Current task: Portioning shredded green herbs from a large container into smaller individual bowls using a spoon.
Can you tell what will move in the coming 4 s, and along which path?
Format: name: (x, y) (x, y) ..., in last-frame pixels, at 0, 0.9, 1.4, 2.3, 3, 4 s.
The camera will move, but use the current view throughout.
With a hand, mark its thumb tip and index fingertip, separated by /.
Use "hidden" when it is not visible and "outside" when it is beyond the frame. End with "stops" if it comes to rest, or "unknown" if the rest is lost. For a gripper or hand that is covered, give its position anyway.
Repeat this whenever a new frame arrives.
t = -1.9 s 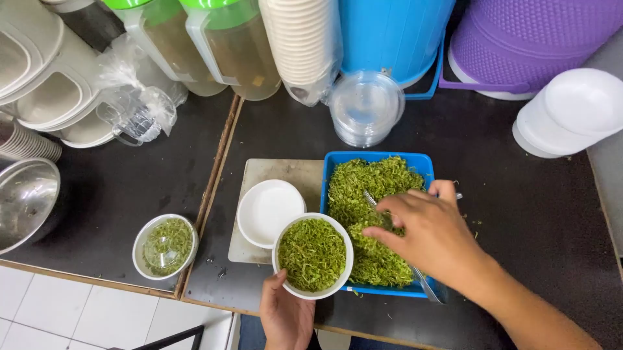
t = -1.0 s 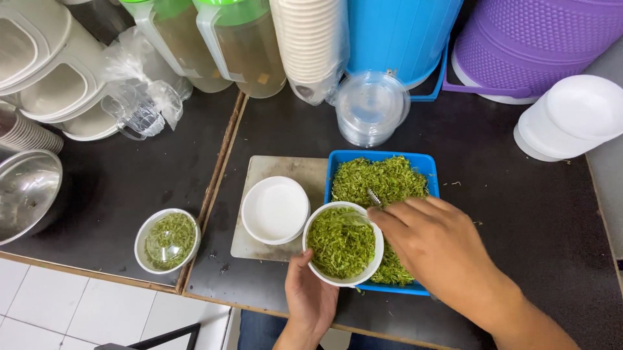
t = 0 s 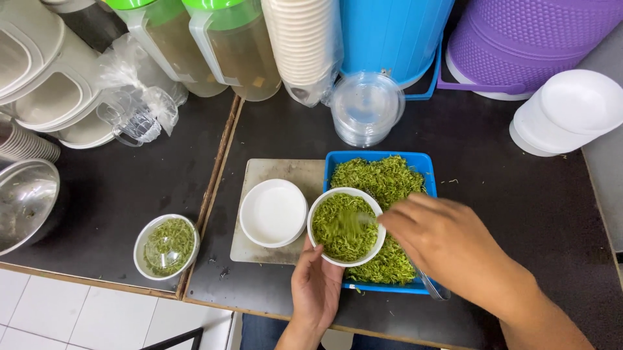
clear plastic spoon: (371, 221) (368, 242) (382, 212) (391, 211) (353, 236) (354, 240)
right hand: (393, 233)/(384, 226) (380, 249)/(374, 240) (402, 224)/(396, 216) (416, 228)/(398, 216) (374, 247)/(352, 237) (370, 243)/(354, 239)

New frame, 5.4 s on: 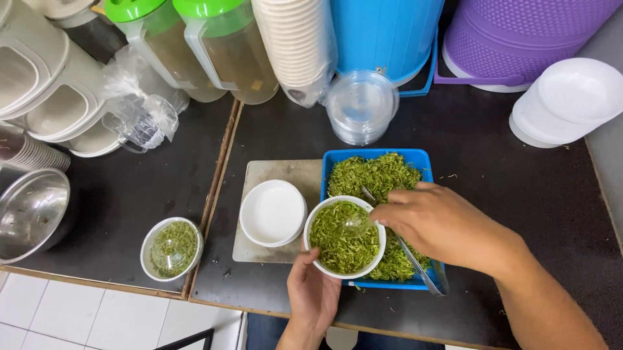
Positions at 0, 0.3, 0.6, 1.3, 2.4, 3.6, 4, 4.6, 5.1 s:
white bowl of shredded green herbs: (345, 237) (344, 239) (345, 239) (343, 238) (354, 245) (352, 245) (360, 244) stops
clear plastic spoon: (370, 222) (370, 226) (369, 232) (372, 246) (353, 234) (357, 230) (361, 224) stops
left hand: (316, 250)/(319, 218) (314, 250)/(320, 221) (312, 247)/(323, 221) (312, 245)/(324, 221) (324, 247)/(333, 222) (313, 241)/(335, 222) (327, 249)/(333, 226) stops
right hand: (387, 223)/(373, 220) (385, 224)/(371, 225) (382, 229)/(364, 228) (387, 245)/(372, 246) (378, 237)/(356, 229) (371, 232)/(357, 226) (380, 227)/(366, 221) (381, 226)/(367, 220) (379, 226)/(368, 217)

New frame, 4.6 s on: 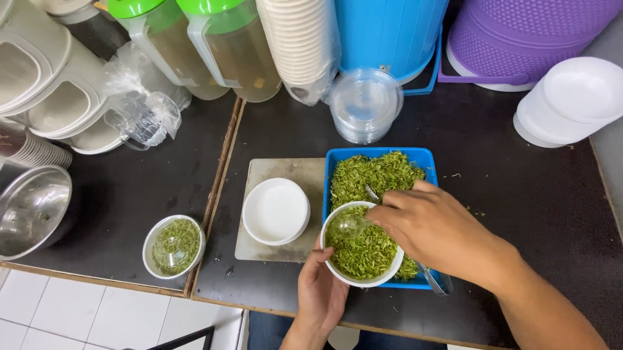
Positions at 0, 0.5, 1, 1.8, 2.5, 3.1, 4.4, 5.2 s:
clear plastic spoon: (366, 221) (367, 220) (366, 218) (378, 244) (366, 252) (365, 254) (378, 255) (370, 258)
right hand: (384, 225)/(370, 219) (382, 225)/(371, 215) (383, 225)/(370, 217) (385, 260)/(380, 251) (374, 264)/(372, 254) (372, 264)/(366, 260) (380, 274)/(381, 261) (372, 279)/(370, 265)

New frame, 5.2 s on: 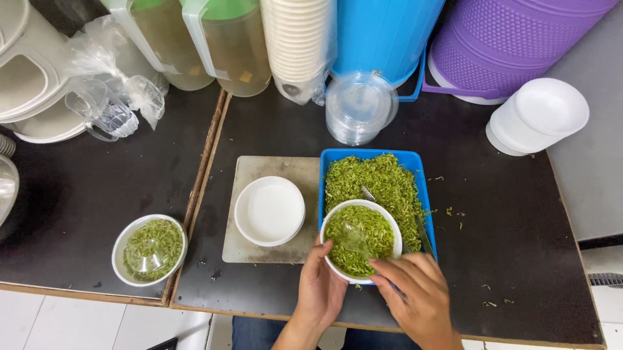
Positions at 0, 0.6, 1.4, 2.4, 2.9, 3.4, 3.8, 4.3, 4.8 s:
clear plastic spoon: (370, 256) (364, 260) (381, 254) (392, 251) (384, 248) (388, 245) (379, 247) (386, 258) (378, 275)
right hand: (371, 276)/(370, 262) (366, 281)/(366, 263) (391, 279)/(388, 264) (397, 269)/(396, 254) (388, 267)/(386, 249) (393, 264)/(390, 250) (384, 265)/(379, 250) (399, 271)/(391, 264) (401, 288)/(382, 279)

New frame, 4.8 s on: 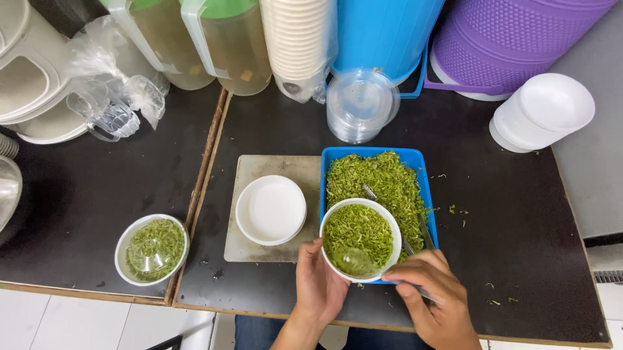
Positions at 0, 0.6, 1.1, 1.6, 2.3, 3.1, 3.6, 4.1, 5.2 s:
white bowl of shredded green herbs: (360, 240) (361, 240) (329, 229) (319, 229) (321, 230) (320, 230) (322, 231) (316, 231) (315, 231)
clear plastic spoon: (380, 274) (383, 262) (430, 257) (394, 255) (389, 255) (400, 258) (391, 257) (405, 249) (402, 244)
left hand: (321, 239)/(346, 221) (321, 240)/(346, 222) (289, 241)/(300, 212) (278, 241)/(290, 214) (280, 242)/(290, 213) (279, 242)/(290, 215) (281, 242)/(293, 216) (275, 243)/(288, 216) (273, 243)/(286, 216)
right hand: (402, 287)/(384, 278) (404, 277)/(387, 267) (457, 259)/(445, 264) (405, 263)/(394, 257) (401, 257)/(387, 256) (404, 266)/(402, 259) (401, 266)/(390, 259) (424, 257)/(412, 250) (416, 253)/(403, 245)

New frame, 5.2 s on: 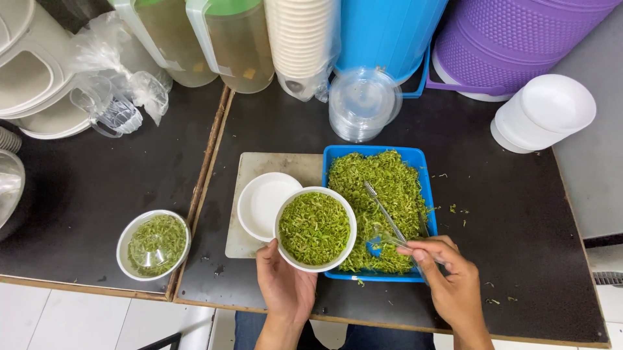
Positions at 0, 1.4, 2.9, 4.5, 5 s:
white bowl of shredded green herbs: (315, 229) (335, 235) (337, 239) stops
clear plastic spoon: (402, 244) (381, 242) (371, 248) stops
left hand: (274, 241)/(287, 214) (295, 242)/(310, 218) (296, 245)/(313, 224) stops
right hand: (416, 252)/(404, 244) (409, 268)/(398, 260) unknown

